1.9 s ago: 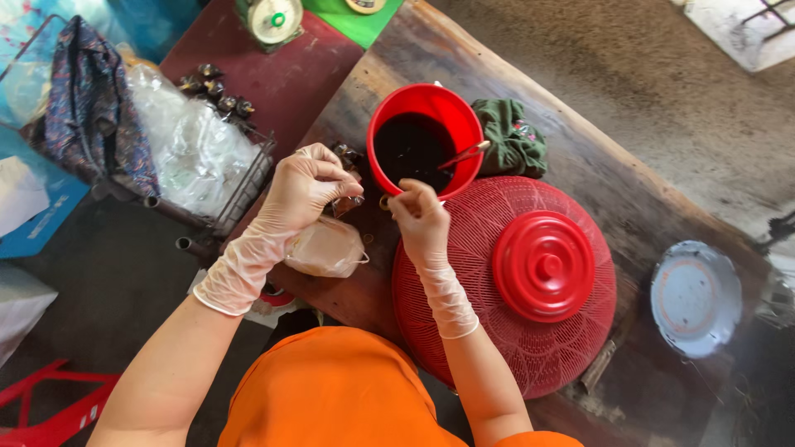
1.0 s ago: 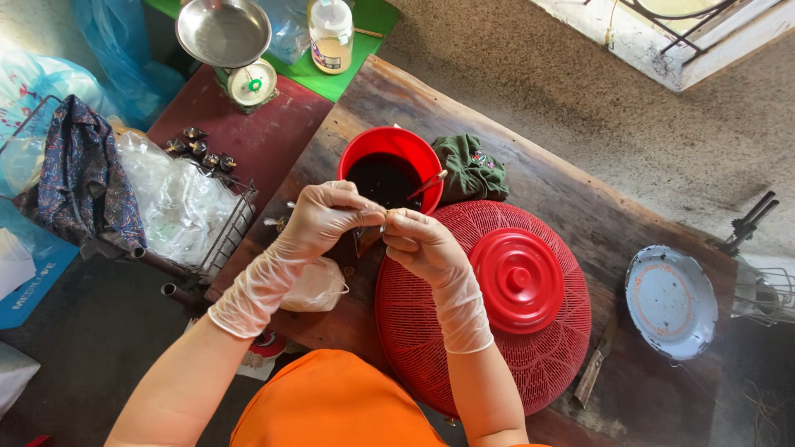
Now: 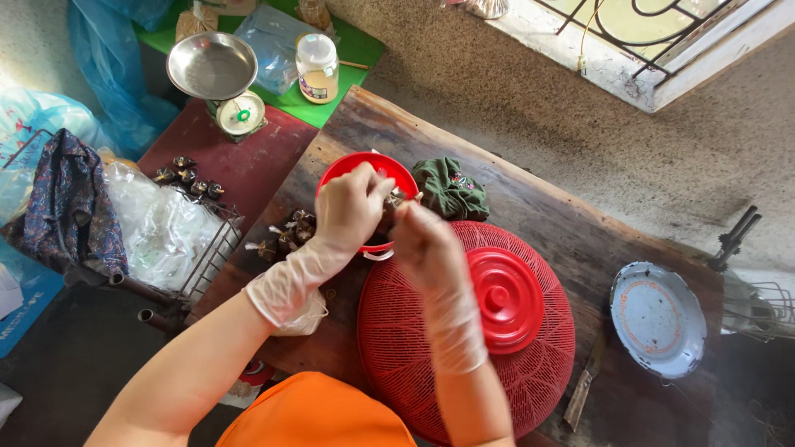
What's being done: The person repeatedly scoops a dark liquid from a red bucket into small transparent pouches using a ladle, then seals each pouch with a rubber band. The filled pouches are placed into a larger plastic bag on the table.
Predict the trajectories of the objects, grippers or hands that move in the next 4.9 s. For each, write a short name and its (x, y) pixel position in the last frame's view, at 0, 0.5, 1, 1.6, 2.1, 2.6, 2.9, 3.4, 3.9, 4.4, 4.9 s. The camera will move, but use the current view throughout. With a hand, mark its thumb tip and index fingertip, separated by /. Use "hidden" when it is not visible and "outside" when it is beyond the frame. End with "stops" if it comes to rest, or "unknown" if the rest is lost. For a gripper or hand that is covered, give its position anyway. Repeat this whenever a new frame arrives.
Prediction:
small clear plastic pouch: (389, 214) (418, 204) (350, 222) (343, 230) (353, 200) (337, 217) (340, 213) (334, 223) (335, 242) (345, 247) (344, 239)
yellow rubber band: (394, 199) (397, 202) (356, 211) hidden hidden (349, 219) (345, 209) (350, 200) hidden hidden hidden
left hand: (387, 184)/(372, 192) (406, 173)/(399, 187) (354, 194)/(342, 204) (344, 206)/(345, 212) (344, 206)/(356, 198) (331, 190)/(332, 195) (338, 194)/(340, 202) (335, 198)/(328, 205) (339, 212)/(334, 207) (335, 210)/(335, 204) (356, 262)/(336, 255)
right hand: (415, 210)/(402, 219) (399, 227)/(386, 236) (375, 213)/(368, 213) (360, 220)/(354, 210) (360, 225)/(361, 210) (339, 242)/(356, 240) (350, 232)/(353, 238) (374, 212)/(364, 175) (346, 211)/(342, 206) (361, 213)/(351, 229) (356, 209)/(352, 228)

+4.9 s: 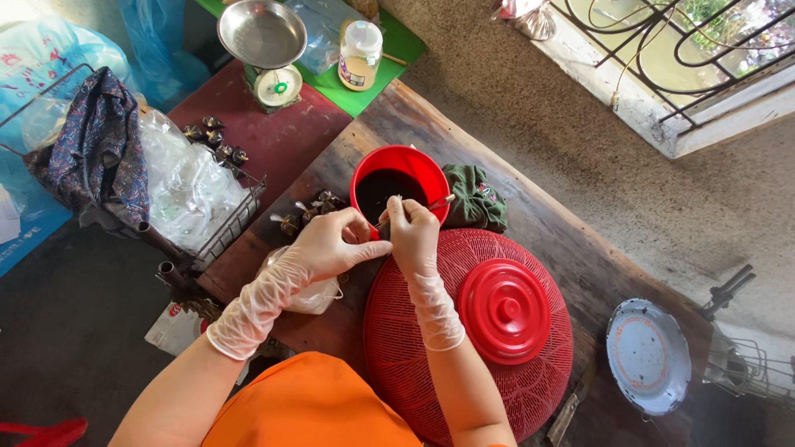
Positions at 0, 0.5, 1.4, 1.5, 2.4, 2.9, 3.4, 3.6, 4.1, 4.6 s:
small clear plastic pouch: (386, 226) (376, 232) (374, 220) (374, 219) (343, 247) (337, 225) stops
plastic bag of empty pouches: (307, 289) (307, 289) (307, 289) (307, 289) (307, 289) (269, 272) (290, 273) (295, 274) stops
left hand: (387, 251)/(366, 240) (369, 248)/(356, 239) (377, 276)/(382, 227) (370, 263)/(378, 229) (318, 250)/(290, 211) (286, 260)/(279, 265) (293, 265)/(296, 270) (295, 261)/(296, 267) (298, 258)/(299, 264) (292, 255)/(296, 264)
right hand: (392, 200)/(384, 217) (387, 202)/(379, 215) (393, 196)/(379, 206) (396, 193)/(381, 202) (354, 240)/(357, 237) (333, 245)/(335, 244) (320, 283)/(324, 277) (324, 284)/(324, 279) (321, 287)/(325, 284) (313, 287)/(317, 281)

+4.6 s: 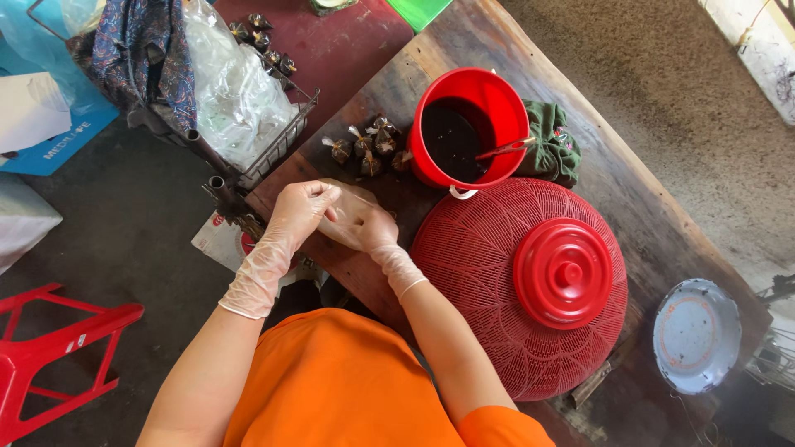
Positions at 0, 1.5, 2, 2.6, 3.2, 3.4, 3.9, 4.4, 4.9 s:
small clear plastic pouch: hidden (429, 204) (439, 231) (453, 251) (455, 174) (446, 179) (440, 144) (458, 166) (438, 145)
plastic bag of empty pouches: (348, 216) (332, 215) stops
left hand: (337, 191)/(339, 200) (434, 189)/(423, 209) (468, 194)/(475, 180) (479, 193)/(481, 198) (441, 157)/(437, 127) (440, 153)/(438, 147) (444, 153)/(454, 143) (443, 159)/(449, 154) (428, 122)/(437, 115)
right hand: (351, 225)/(356, 218) (450, 188)/(444, 187) (469, 213)/(471, 207) (487, 217)/(483, 211) (462, 177)/(462, 163) (451, 176)/(449, 168) (450, 156)/(468, 153) (461, 187)/(471, 153) (439, 172)/(435, 168)

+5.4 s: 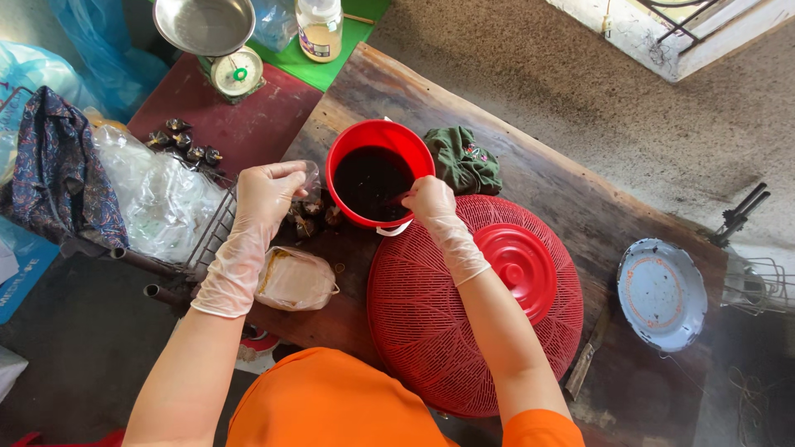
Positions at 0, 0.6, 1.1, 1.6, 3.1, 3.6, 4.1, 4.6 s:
small clear plastic pouch: (308, 181) (320, 182) (329, 182) (332, 184) (393, 168) (384, 164) (360, 171) (366, 171)
metal ladle: (397, 199) (416, 181) (402, 176) (403, 182) (452, 169) (445, 166) (416, 194) (440, 181)
left hand: (303, 173)/(307, 166) (311, 182)/(318, 169) (327, 183)/(333, 178) (337, 196)/(335, 174) (394, 183)/(394, 164) (385, 176)/(384, 156) (355, 173)/(363, 161) (364, 182)/(369, 162)
right hand: (405, 200)/(413, 193) (415, 191)/(423, 193) (414, 192)/(416, 179) (423, 190)/(425, 178) (496, 200)/(497, 179) (496, 212)/(500, 192) (432, 203)/(435, 190) (495, 186)/(488, 176)

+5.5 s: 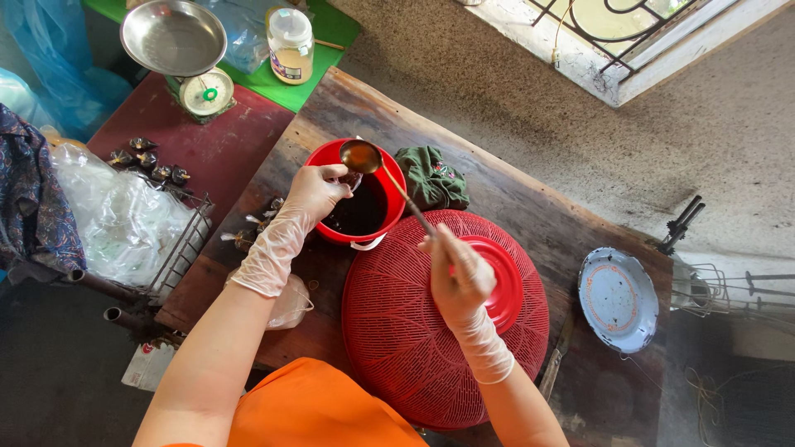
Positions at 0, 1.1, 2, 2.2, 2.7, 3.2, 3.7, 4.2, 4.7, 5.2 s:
small clear plastic pouch: (349, 183) (359, 198) (350, 209) (354, 210) (353, 211) (349, 208) (356, 209) (357, 212) (358, 216) (362, 221)
left hand: (350, 192)/(350, 173) (354, 202)/(357, 187) (340, 189)/(339, 173) (343, 192)/(343, 184) (348, 202)/(347, 194) (343, 201)/(342, 189) (343, 204)/(342, 196) (353, 210)/(352, 199) (361, 204)/(362, 193) (372, 209)/(365, 200)
right hand: (437, 241)/(443, 224) (373, 195)/(369, 198) (359, 204)/(361, 202) (367, 198)/(372, 196) (366, 200)/(367, 199) (364, 207)/(361, 208) (372, 204)/(369, 198) (377, 205)/(370, 198) (368, 207)/(372, 195) (369, 202)/(368, 196)

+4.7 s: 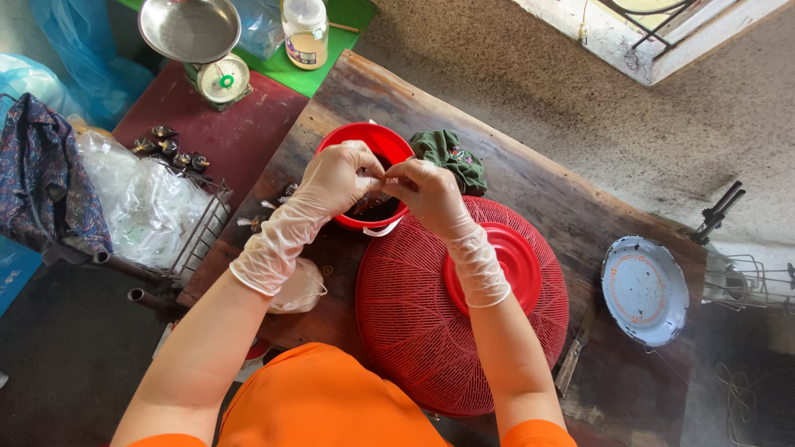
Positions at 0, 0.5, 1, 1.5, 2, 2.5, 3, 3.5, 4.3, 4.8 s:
small clear plastic pouch: (375, 199) (379, 203) (363, 205) (306, 214) (304, 215) (312, 222) (360, 238) (357, 252) (418, 223) (458, 204)
left hand: (378, 187)/(380, 175) (389, 192)/(382, 182) (374, 193)/(369, 187) (312, 195)/(306, 185) (309, 205)/(304, 197) (317, 212)/(314, 204) (366, 230)/(366, 216) (363, 234)/(363, 224) (443, 176)/(432, 187) (450, 168)/(440, 180)
right hand: (386, 189)/(389, 177) (386, 183)/(385, 178) (379, 185)/(383, 174) (340, 266)/(342, 261) (337, 265)/(342, 264) (343, 259)/(346, 258) (376, 207)/(387, 194) (379, 227)/(376, 221) (423, 232)/(417, 247) (430, 220)/(425, 226)

